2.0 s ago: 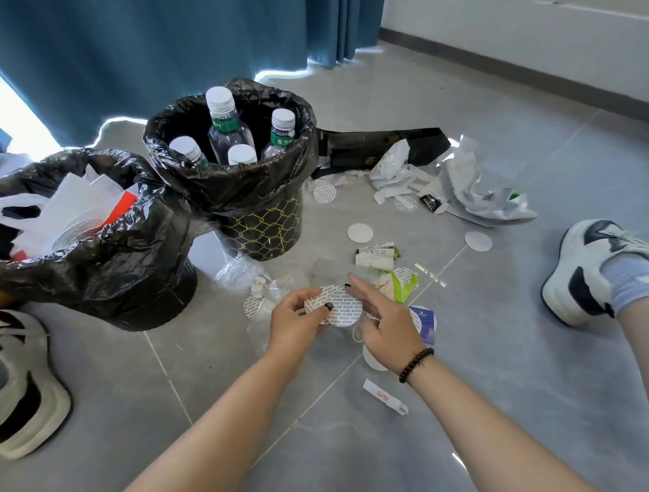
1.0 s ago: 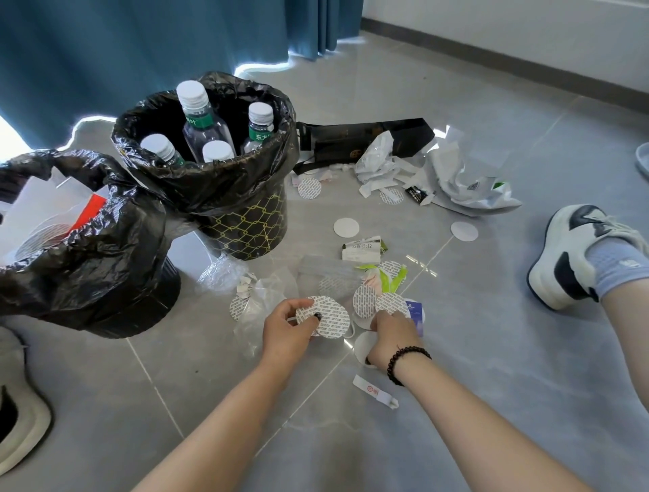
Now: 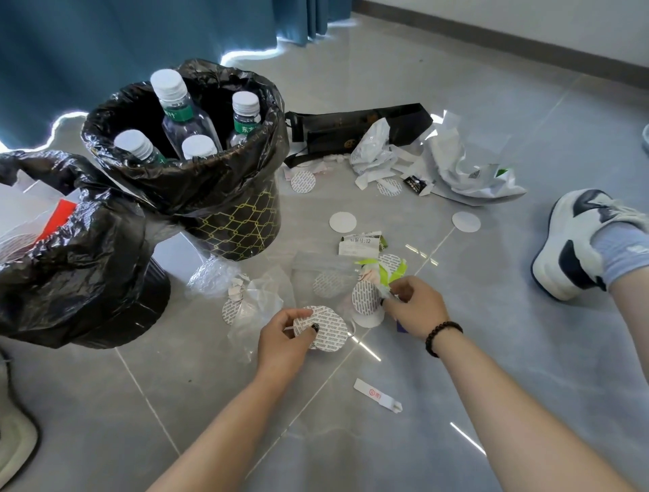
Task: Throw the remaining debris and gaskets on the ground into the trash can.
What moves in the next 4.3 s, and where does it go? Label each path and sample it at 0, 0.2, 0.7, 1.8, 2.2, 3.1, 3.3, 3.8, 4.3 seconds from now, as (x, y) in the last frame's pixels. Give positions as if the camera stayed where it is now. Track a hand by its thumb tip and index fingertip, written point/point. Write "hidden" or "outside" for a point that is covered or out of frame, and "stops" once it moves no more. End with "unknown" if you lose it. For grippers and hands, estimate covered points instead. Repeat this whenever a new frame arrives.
stack of printed round gaskets: (323, 328) (326, 328) (328, 326) (347, 341) (346, 348) (341, 356) stops
white round gasket: (386, 291) (396, 289) (402, 307) (420, 380) (407, 405) (394, 420) stops
printed round gasket: (395, 305) (402, 306) (403, 339) (418, 361) (418, 358) hidden hidden hidden hidden
left hand: (311, 329)/(311, 314) (315, 329)/(314, 313) (316, 327)/(317, 310) (336, 339)/(341, 323) (334, 345)/(350, 337) (329, 354)/(345, 345) stops
right hand: (386, 299)/(388, 291) (404, 284)/(402, 291) (410, 296)/(406, 288) (417, 399)/(429, 376) (422, 346)/(425, 354) (437, 475)/(442, 448) (423, 466)/(438, 444) (434, 473)/(429, 446) (389, 429)/(396, 396)

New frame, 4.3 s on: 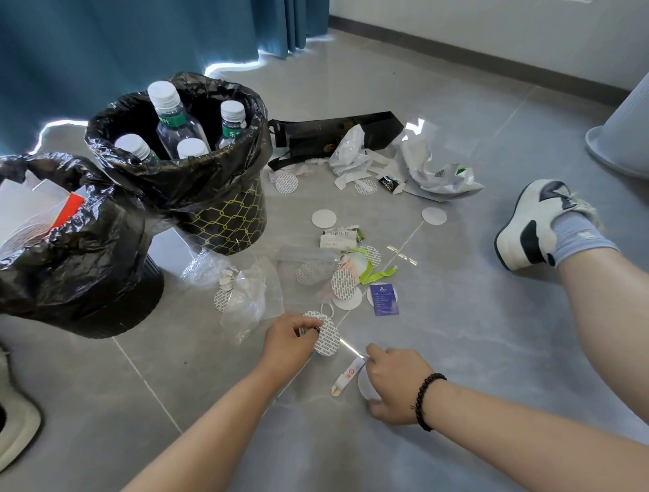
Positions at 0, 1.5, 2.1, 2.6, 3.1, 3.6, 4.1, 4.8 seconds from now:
stack of printed round gaskets: (323, 334) (300, 266) (149, 121) outside outside outside stops
white round gasket: (367, 383) (333, 262) (210, 121) (102, 163) (47, 191) (52, 198) stops
printed round gasket: hidden (311, 241) (158, 88) (82, 117) outside outside hidden hidden
left hand: (313, 332)/(325, 321) (291, 255)/(294, 260) (140, 123)/(144, 120) outside outside outside (100, 351)/(140, 318) (117, 364)/(151, 328)
right hand: (366, 392)/(372, 366) (328, 235)/(303, 242) (189, 84)/(182, 104) (89, 141)/(85, 88) (30, 154)/(14, 151) (41, 182)/(9, 191) (259, 301)/(231, 311) (250, 305)/(275, 281)

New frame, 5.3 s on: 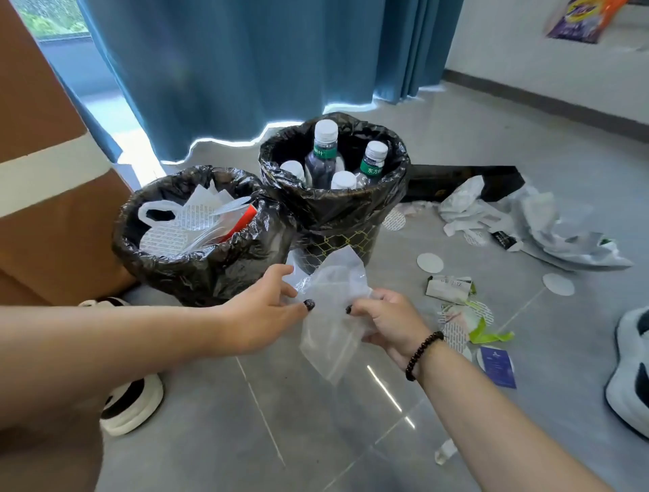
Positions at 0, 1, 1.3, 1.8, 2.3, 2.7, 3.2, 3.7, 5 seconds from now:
translucent plastic bag: (334, 312) (292, 311) (271, 290) (252, 287) (244, 272) (158, 198) (202, 228) (197, 192) (197, 192)
crumpled clear plastic wrap: (297, 274) (297, 274) (297, 274) (297, 274) (297, 274) (297, 274) (297, 274) (297, 274) (315, 284)
left hand: (311, 303)/(298, 266) (276, 298)/(282, 284) (260, 292)/(262, 249) (251, 305)/(239, 281) (239, 265)/(231, 256) (156, 189)/(138, 175) (184, 227)/(193, 229) (167, 170)/(145, 188) (324, 311)/(344, 283)
right hand: (348, 311)/(342, 300) (345, 289)/(319, 279) (301, 287)/(313, 262) (265, 290)/(274, 260) (258, 276)/(260, 259) (290, 298)/(275, 288) (319, 315)/(309, 306) (344, 302)/(333, 292) (401, 323)/(392, 315)

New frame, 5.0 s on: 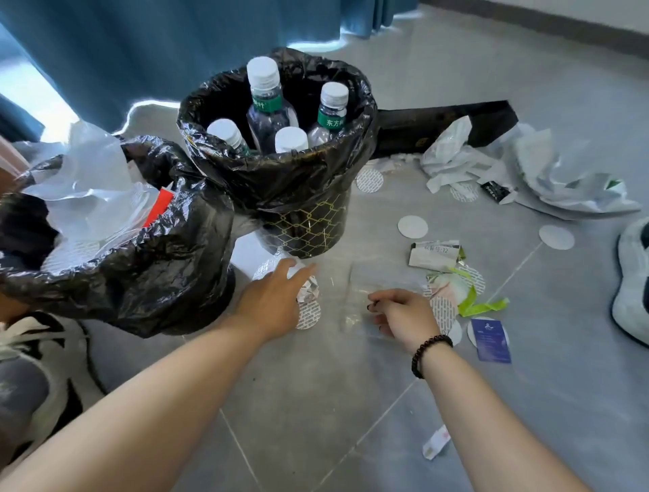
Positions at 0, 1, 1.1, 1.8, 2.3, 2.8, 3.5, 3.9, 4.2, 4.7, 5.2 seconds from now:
crumpled clear plastic wrap: (279, 269) (284, 285) (292, 279) (136, 140) (122, 206) stops
clear flat plastic pouch: (380, 289) (390, 295) (391, 297) (409, 311) (407, 297) (411, 280) (381, 272) (419, 282) (431, 288) (471, 295) (487, 297)
printed round gasket: (307, 313) (307, 313) (307, 313) (307, 313) (307, 313) (307, 313) (307, 313) (307, 313) (326, 320) (334, 320) (399, 351)
printed round gasket: hidden hidden hidden hidden (389, 320) (370, 297) (62, 172) (72, 230) stops
left hand: (291, 299)/(312, 263) (286, 294)/(279, 285) (297, 291)/(290, 282) (133, 141)/(117, 138) (22, 182)/(39, 208) (346, 295)/(331, 269) (26, 201)/(12, 162) (129, 270)/(153, 243) (321, 315)/(330, 297) (339, 330)/(330, 331) (413, 362)/(404, 355)
right hand: (379, 306)/(368, 298) (400, 310)/(403, 293) (404, 309)/(408, 298) (412, 315)/(421, 315) (403, 306)/(412, 305) (391, 298)/(401, 291) (368, 278)/(373, 267) (409, 285)/(418, 280) (423, 287)/(427, 282) (458, 299)/(465, 302) (473, 305)/(483, 304)

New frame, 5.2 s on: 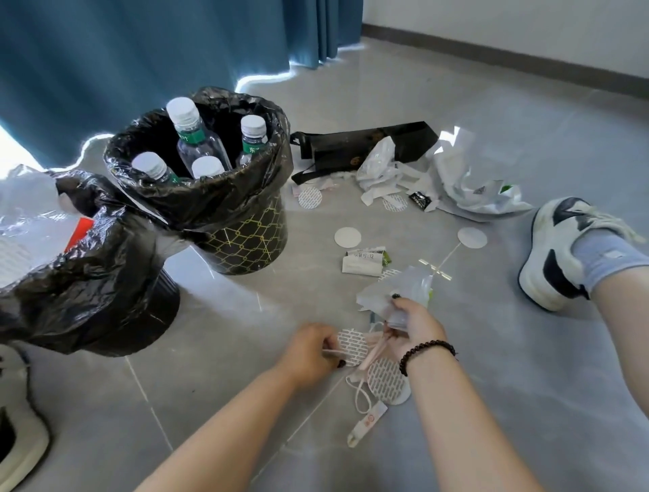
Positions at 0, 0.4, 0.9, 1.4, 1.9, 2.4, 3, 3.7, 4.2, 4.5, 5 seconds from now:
clear flat plastic pouch: (396, 294) (391, 304) (365, 296) (341, 329) (350, 333) (349, 316) (282, 274) (41, 140) (51, 208) (66, 222) (52, 215)
printed round gasket: (334, 352) (344, 349) (265, 347) outside outside outside outside hidden hidden hidden hidden
printed round gasket: (352, 346) (358, 347) (291, 373) outside outside outside outside hidden hidden hidden hidden
left hand: (342, 360)/(333, 354) (355, 362)/(349, 347) (284, 355)/(274, 348) outside outside outside (261, 303)/(235, 276) outside (49, 242)/(81, 239) (22, 220)/(33, 215) (343, 325)/(342, 292)
right hand: (385, 302)/(393, 301) (380, 314)/(385, 312) (349, 305)/(355, 306) (322, 342)/(327, 339) (333, 341)/(335, 338) (340, 315)/(344, 314) (271, 304)/(269, 291) (311, 286)/(305, 279) (331, 287)/(326, 274) (359, 290)/(355, 279) (408, 318)/(409, 318)

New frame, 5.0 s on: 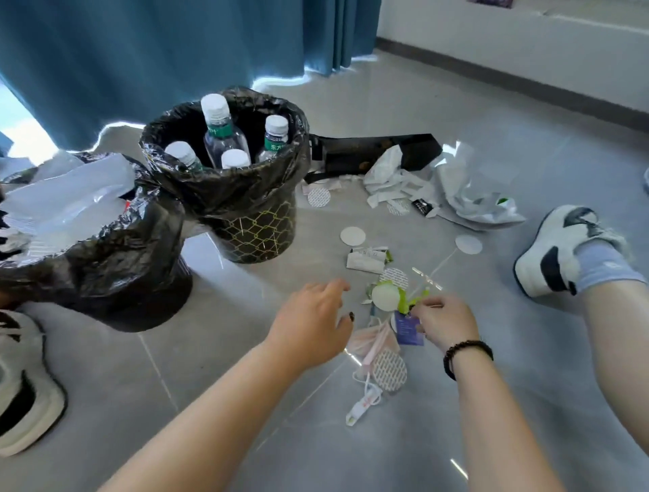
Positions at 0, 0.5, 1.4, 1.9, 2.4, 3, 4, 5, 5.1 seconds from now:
printed round gasket: (388, 369) (388, 369) (365, 412) (384, 370) (399, 375) (416, 337) (385, 372) (174, 177) (148, 169)
pink face mask: (373, 341) (373, 349) (290, 276) (326, 309) (352, 323) (348, 328) (320, 302) (43, 183) (32, 179)
white round gasket: hidden hidden (364, 330) (364, 330) (368, 331) (363, 340) (337, 351) hidden hidden
purple sachet: (408, 329) (408, 329) (408, 329) (408, 329) (408, 329) (407, 325) (374, 352) (159, 192) (133, 183)
white paper strip with red print: (363, 406) (363, 406) (351, 397) (393, 389) (385, 361) (411, 326) (386, 341) (146, 166) (118, 155)
left hand: (352, 310)/(352, 281) (359, 341)/(356, 320) (293, 277)/(292, 282) (328, 303)/(327, 300) (365, 335)/(354, 318) (364, 340)/(345, 328) (339, 345)/(321, 332) (27, 215)/(4, 207) (20, 205)/outside
right hand: (410, 310)/(409, 310) (388, 363)/(397, 345) (361, 413)/(358, 388) (386, 363)/(385, 359) (390, 358)/(399, 362) (410, 328)/(420, 321) (382, 362)/(379, 361) (156, 172)/(158, 177) (133, 165)/(130, 165)

